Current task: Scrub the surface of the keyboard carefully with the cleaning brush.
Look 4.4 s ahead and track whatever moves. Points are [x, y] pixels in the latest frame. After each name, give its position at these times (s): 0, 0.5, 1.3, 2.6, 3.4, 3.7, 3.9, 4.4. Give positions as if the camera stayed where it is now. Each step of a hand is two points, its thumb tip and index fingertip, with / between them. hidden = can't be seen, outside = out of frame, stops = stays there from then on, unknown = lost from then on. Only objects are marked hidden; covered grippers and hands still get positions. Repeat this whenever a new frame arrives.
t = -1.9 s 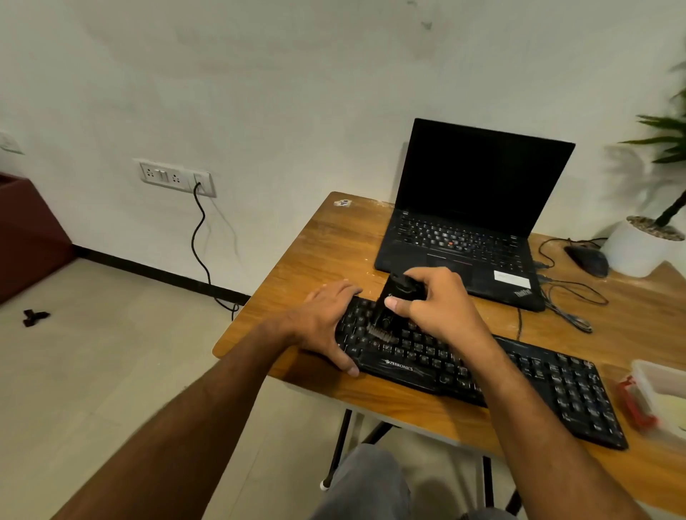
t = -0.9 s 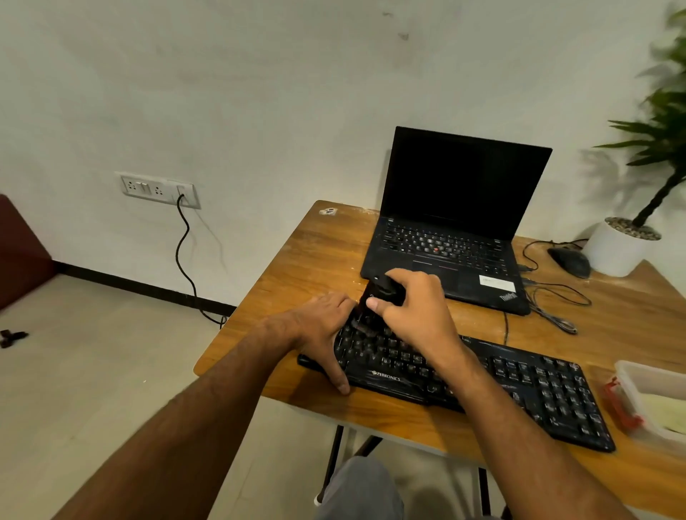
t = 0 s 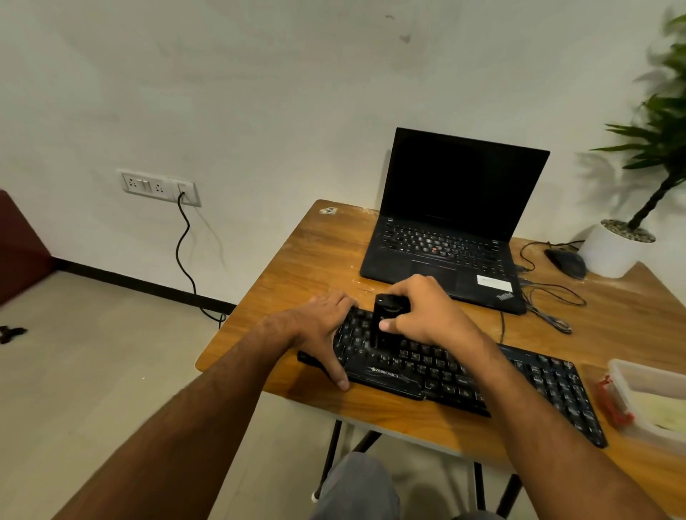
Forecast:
black cleaning brush: [388, 318] [384, 299] [379, 306] [390, 299] [416, 294] [417, 303] [402, 298] [422, 297]
right hand: [379, 324]/[379, 311] [376, 304]/[383, 295] [368, 309]/[375, 299] [381, 303]/[388, 292] [408, 293]/[411, 280] [410, 305]/[416, 294] [397, 301]/[402, 280] [416, 297]/[420, 285]

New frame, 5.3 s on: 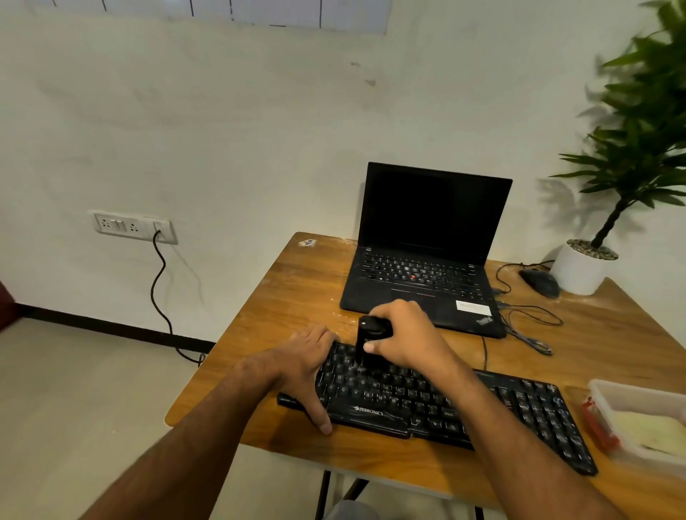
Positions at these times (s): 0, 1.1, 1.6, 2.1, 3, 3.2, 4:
black cleaning brush: [372, 340] [405, 354] [390, 338] [369, 349] [368, 352] [375, 357] [386, 348]
left hand: [327, 422]/[345, 344] [327, 424]/[345, 343] [327, 422]/[344, 342] [327, 423]/[343, 344] [326, 424]/[342, 345] [327, 424]/[343, 344] [347, 425]/[362, 344]
right hand: [366, 344]/[368, 327] [397, 364]/[395, 344] [382, 345]/[388, 334] [359, 353]/[362, 337] [358, 354]/[363, 342] [366, 363]/[369, 350] [374, 352]/[376, 344]

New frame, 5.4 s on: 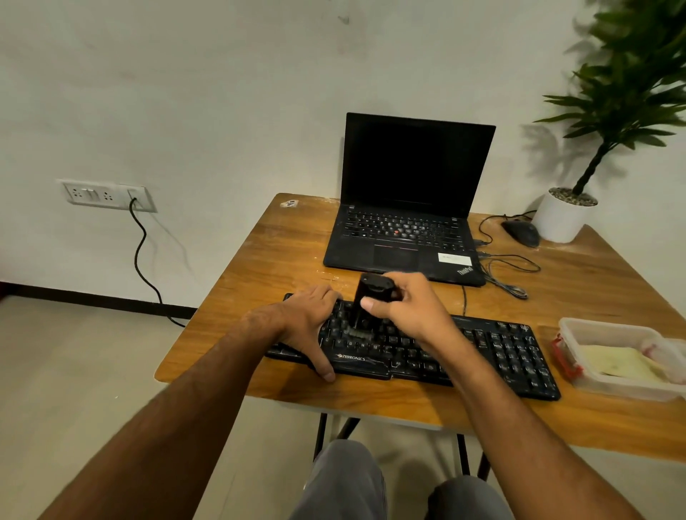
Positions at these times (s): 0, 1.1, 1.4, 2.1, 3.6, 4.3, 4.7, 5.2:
black cleaning brush: [370, 301] [391, 315] [379, 315] [351, 314] [394, 320] [381, 334] [380, 342] [385, 328]
right hand: [362, 303]/[365, 288] [380, 321]/[382, 302] [365, 321]/[368, 305] [338, 318]/[344, 306] [385, 330]/[388, 312] [368, 340]/[372, 327] [366, 352]/[370, 333] [370, 337]/[376, 321]

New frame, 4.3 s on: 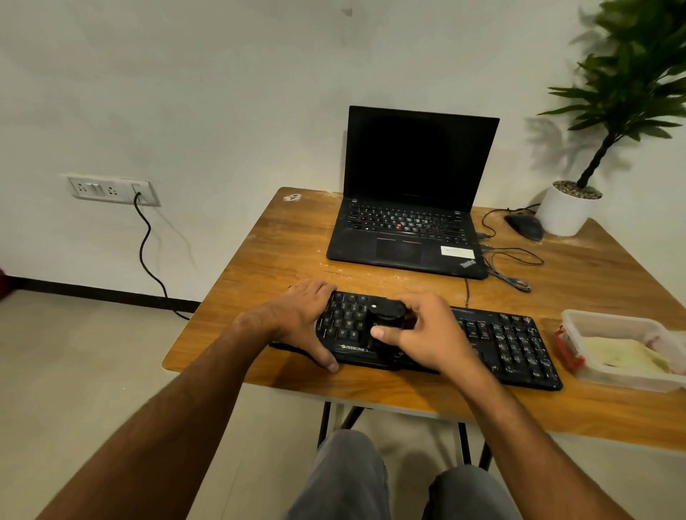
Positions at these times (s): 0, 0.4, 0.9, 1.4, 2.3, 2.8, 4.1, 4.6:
black cleaning brush: [384, 324] [383, 332] [387, 318] [371, 319] [346, 330] [388, 313] [416, 288] [416, 273]
left hand: [334, 366]/[339, 287] [335, 367]/[338, 288] [334, 366]/[339, 289] [334, 364]/[339, 289] [335, 368]/[336, 290] [334, 366]/[338, 286] [367, 369]/[380, 295] [367, 368]/[379, 293]
right hand: [371, 330]/[375, 317] [369, 342]/[373, 323] [372, 327]/[379, 312] [359, 323]/[365, 309] [335, 338]/[341, 324] [374, 318]/[378, 302] [405, 290]/[412, 280] [404, 273]/[414, 263]

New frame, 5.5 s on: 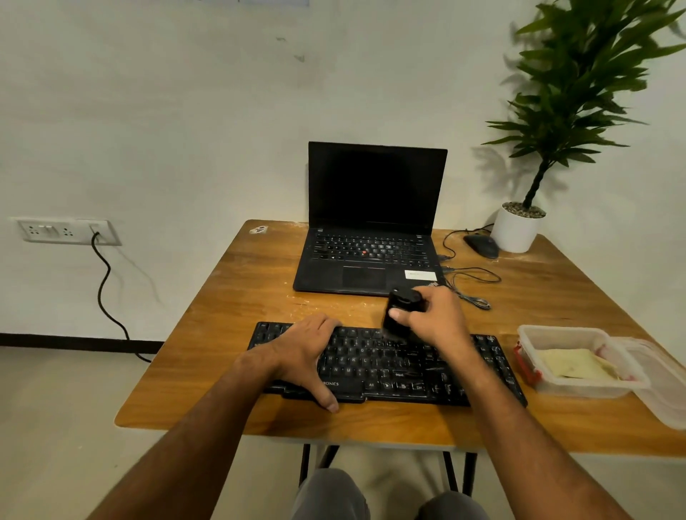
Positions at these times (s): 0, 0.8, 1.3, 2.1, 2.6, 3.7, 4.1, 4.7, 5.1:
black cleaning brush: [401, 311] [406, 318] [414, 322] [390, 313] [388, 326] [422, 316] [417, 324] [416, 327] [406, 330]
left hand: [336, 403]/[346, 324] [350, 408]/[357, 322] stops
right hand: [392, 313]/[401, 298] [395, 325]/[399, 307] [403, 329]/[406, 308] [381, 319]/[384, 300] [375, 333]/[379, 316] [413, 319]/[417, 300] [411, 332]/[411, 313] [406, 334]/[411, 312] [396, 337]/[400, 315]

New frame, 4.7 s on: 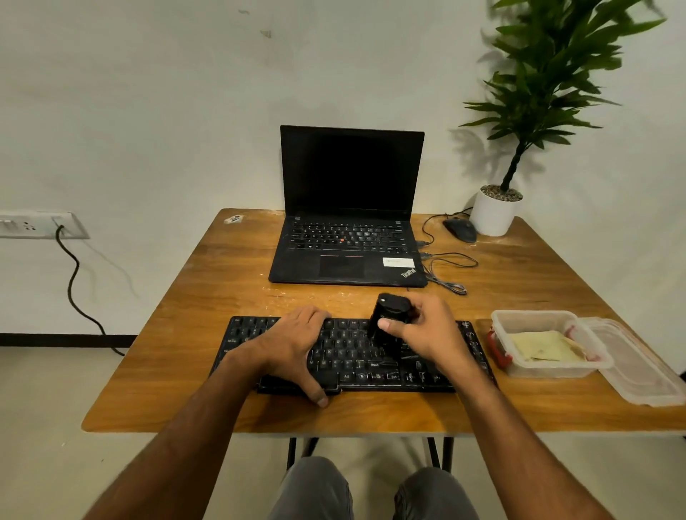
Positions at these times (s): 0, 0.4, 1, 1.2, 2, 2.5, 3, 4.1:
black cleaning brush: [389, 317] [380, 321] [379, 335] [371, 319] [355, 337] [373, 335] [368, 330] [374, 353]
left hand: [327, 398]/[336, 314] [327, 399]/[335, 314] [326, 398]/[335, 314] [327, 398]/[336, 315] [342, 399]/[350, 323] [345, 396]/[353, 318] [343, 398]/[350, 316] [344, 398]/[348, 314]
right hand: [379, 324]/[384, 302] [369, 329]/[374, 306] [368, 346]/[368, 320] [362, 329]/[365, 310] [343, 349]/[352, 337] [361, 346]/[364, 328] [357, 340]/[359, 322] [366, 368]/[364, 349]

